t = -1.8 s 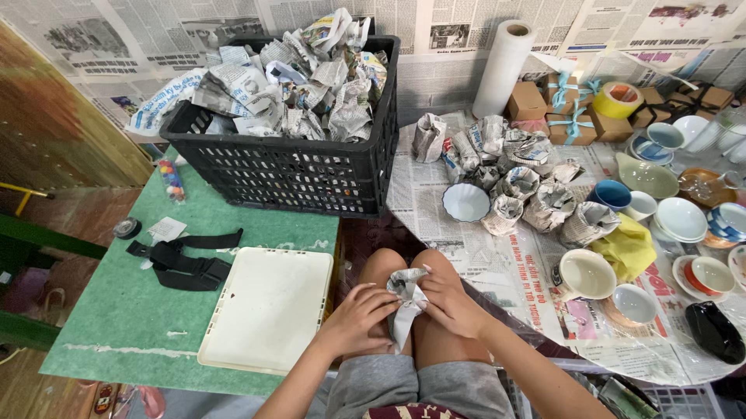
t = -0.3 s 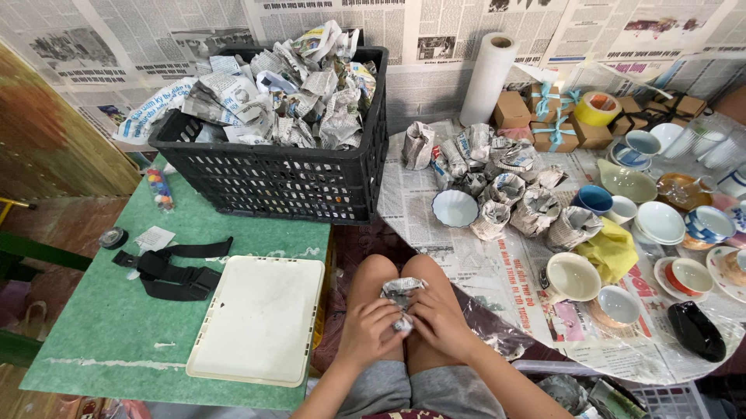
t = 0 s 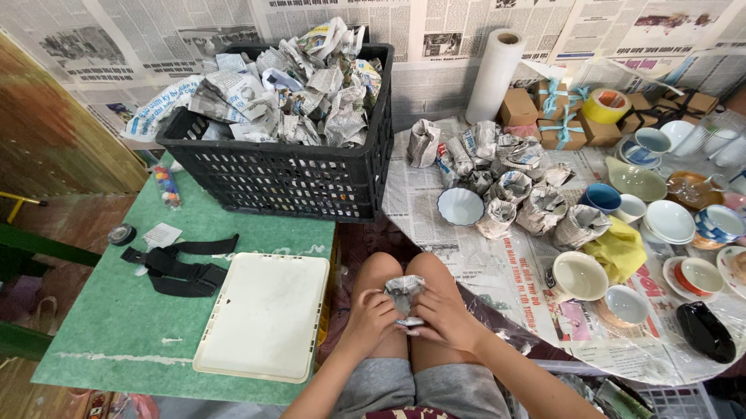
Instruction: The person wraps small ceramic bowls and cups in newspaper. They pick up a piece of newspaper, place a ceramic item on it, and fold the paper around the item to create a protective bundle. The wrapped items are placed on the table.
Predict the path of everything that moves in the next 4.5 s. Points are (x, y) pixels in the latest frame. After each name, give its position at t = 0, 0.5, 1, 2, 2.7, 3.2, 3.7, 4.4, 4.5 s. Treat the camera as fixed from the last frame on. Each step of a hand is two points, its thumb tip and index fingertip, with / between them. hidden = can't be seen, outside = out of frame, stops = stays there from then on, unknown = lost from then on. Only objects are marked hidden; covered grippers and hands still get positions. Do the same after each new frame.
newspaper-wrapped small bowl: (404, 298) (414, 302) (417, 305) (412, 291) (425, 309) (420, 333) (436, 334) (432, 305) (437, 306)
left hand: (400, 327)/(399, 317) (397, 278)/(398, 277) (406, 277)/(390, 296) (371, 276)/(388, 266) (414, 289)/(401, 305) (396, 306)/(381, 322) (419, 328)/(406, 309) (419, 291)/(424, 264) (425, 292)/(425, 264)
right hand: (414, 334)/(414, 317) (428, 277)/(422, 297) (425, 276)/(412, 294) (437, 263)/(415, 262) (444, 270)/(433, 281) (442, 295)/(430, 305) (473, 315)/(471, 328) (440, 293)/(427, 252) (444, 290)/(433, 253)

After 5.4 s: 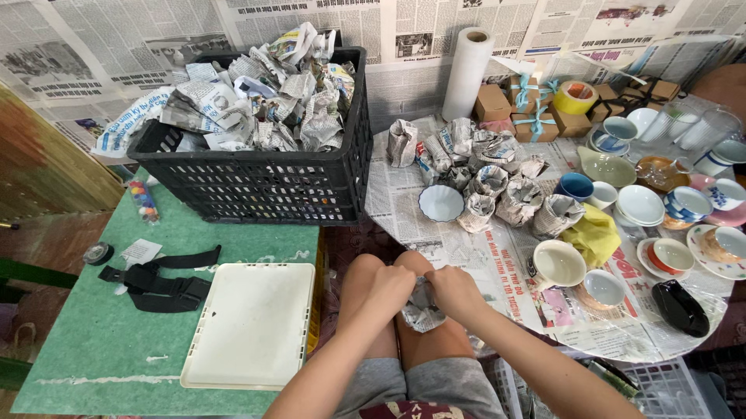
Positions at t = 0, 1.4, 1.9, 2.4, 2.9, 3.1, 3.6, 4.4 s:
newspaper-wrapped small bowl: (422, 306) (421, 304) (417, 305) (413, 295) (411, 287) (411, 284) (407, 284) (439, 258)
left hand: (404, 282)/(402, 285) (404, 289)/(398, 293) (408, 293)/(400, 289) (397, 287)/(398, 282) (401, 287)/(392, 277) (404, 286)/(391, 279) (412, 287)/(407, 261) (441, 261)/(437, 251)
right hand: (436, 286)/(433, 284) (433, 308)/(442, 268) (428, 299)/(424, 283) (423, 312)/(433, 277) (430, 287)/(425, 259) (433, 284)/(420, 249) (423, 277)/(411, 249) (437, 258)/(442, 226)

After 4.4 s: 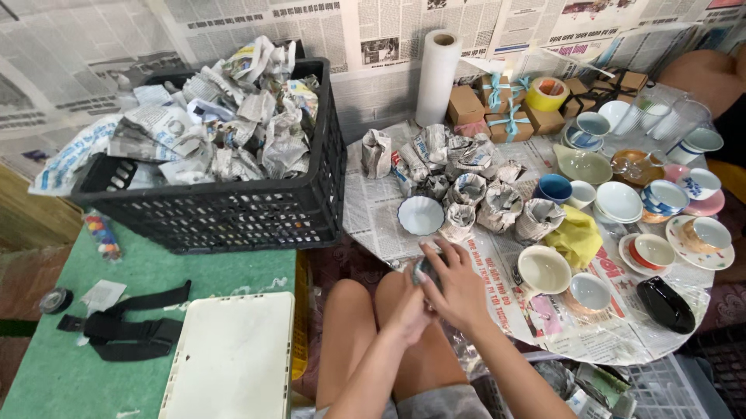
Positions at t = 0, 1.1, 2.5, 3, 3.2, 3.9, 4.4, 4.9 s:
newspaper-wrapped small bowl: (425, 271) (511, 195) (525, 209) stops
left hand: (427, 276)/(422, 263) (482, 199)/(469, 188) (478, 190)/(475, 188) (291, 140)/(292, 123) (272, 141)/(270, 147) (230, 166)/(228, 158) (248, 158)/(219, 136) (233, 153)/(214, 132)
right hand: (422, 278)/(425, 243) (507, 207)/(515, 164) (448, 147)/(445, 116) (321, 141)/(317, 113) (273, 138)/(267, 107) (297, 173)/(292, 157) (248, 126)/(240, 113) (299, 165)/(300, 154)

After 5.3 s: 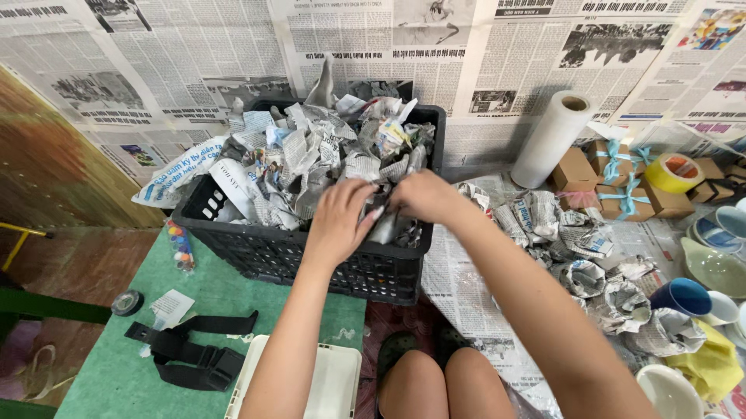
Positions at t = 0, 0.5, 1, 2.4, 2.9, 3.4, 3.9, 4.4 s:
newspaper sheet with blue headline: (385, 215) (358, 194) (360, 198) (309, 173) (225, 203) (214, 245) (355, 339) (415, 380)
left hand: (377, 215)/(371, 185) (337, 189)/(336, 194) (312, 194)/(310, 199) (286, 180)/(300, 179) (148, 208)/(170, 179) (194, 268)/(212, 232) (327, 352)/(360, 310) (370, 384)/(381, 357)
right hand: (405, 215)/(397, 211) (380, 220)/(375, 166) (415, 155)/(412, 150) (380, 212)/(390, 176) (377, 219)/(359, 174) (390, 240)/(385, 224) (419, 347)/(406, 310) (495, 400)/(485, 373)

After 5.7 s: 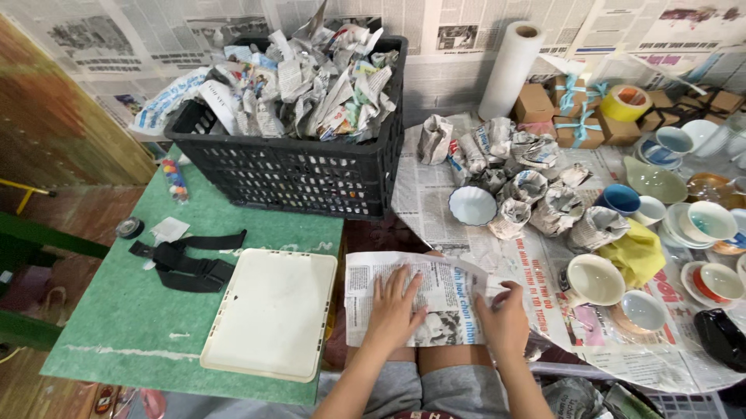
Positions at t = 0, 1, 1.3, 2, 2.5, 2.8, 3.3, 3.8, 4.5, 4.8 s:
newspaper sheet with blue headline: (417, 299) (407, 287) (411, 284) (420, 291) (418, 290) (414, 287) (415, 292) (417, 292) (410, 297) (419, 295)
cream ceramic mug: (592, 282) (588, 279) (588, 282) (547, 255) stops
small peach cup with pale blue inside: (640, 313) (640, 313) (640, 313) (640, 313) (637, 315) (548, 269) (441, 284) (449, 282) (434, 290) (432, 290)
left hand: (426, 308)/(417, 275) (435, 306)/(425, 271) (437, 306)/(434, 272) (453, 318)/(441, 274) (453, 318)/(446, 277) (453, 316)/(449, 277) (454, 321)/(447, 278) (433, 293)/(430, 261) (360, 277)/(362, 280) (378, 273)/(382, 276)
right hand: (478, 298)/(504, 288) (585, 299)/(593, 305) (583, 298)/(588, 297) (589, 301)/(592, 309) (631, 318)/(642, 323) (564, 282)/(543, 277) (458, 290)/(459, 260) (463, 292)/(464, 270) (449, 294)/(444, 272) (448, 293)/(450, 276)

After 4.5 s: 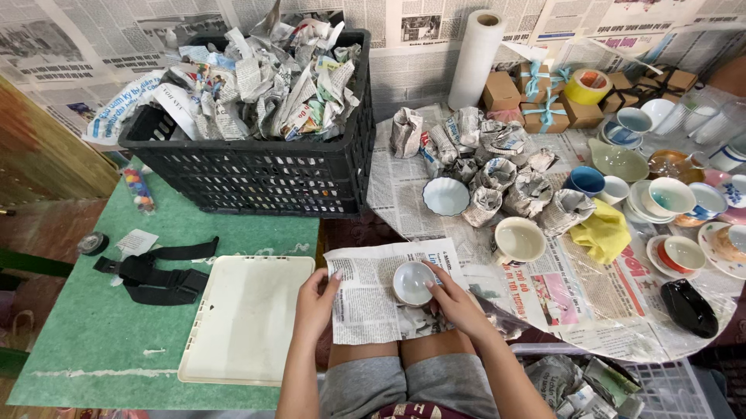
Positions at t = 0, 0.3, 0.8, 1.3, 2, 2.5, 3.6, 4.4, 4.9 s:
newspaper sheet with blue headline: (390, 291) (398, 289) (417, 289) (419, 292) (426, 289) (433, 287) (432, 298) (419, 300) (420, 301)
left hand: (339, 275)/(341, 278) (356, 269)/(360, 273) (411, 287)/(408, 278) (417, 293)/(415, 283) (429, 312)/(415, 290) (432, 320)/(420, 293) (432, 304)/(421, 283) (411, 288)/(409, 273) (412, 276)/(414, 266)
right hand: (428, 285)/(423, 264) (427, 284)/(429, 268) (428, 284)/(425, 269) (432, 285)/(429, 270) (460, 270)/(469, 257) (444, 259)/(442, 260) (440, 280)/(428, 261) (427, 290)/(423, 268) (430, 287)/(431, 264)

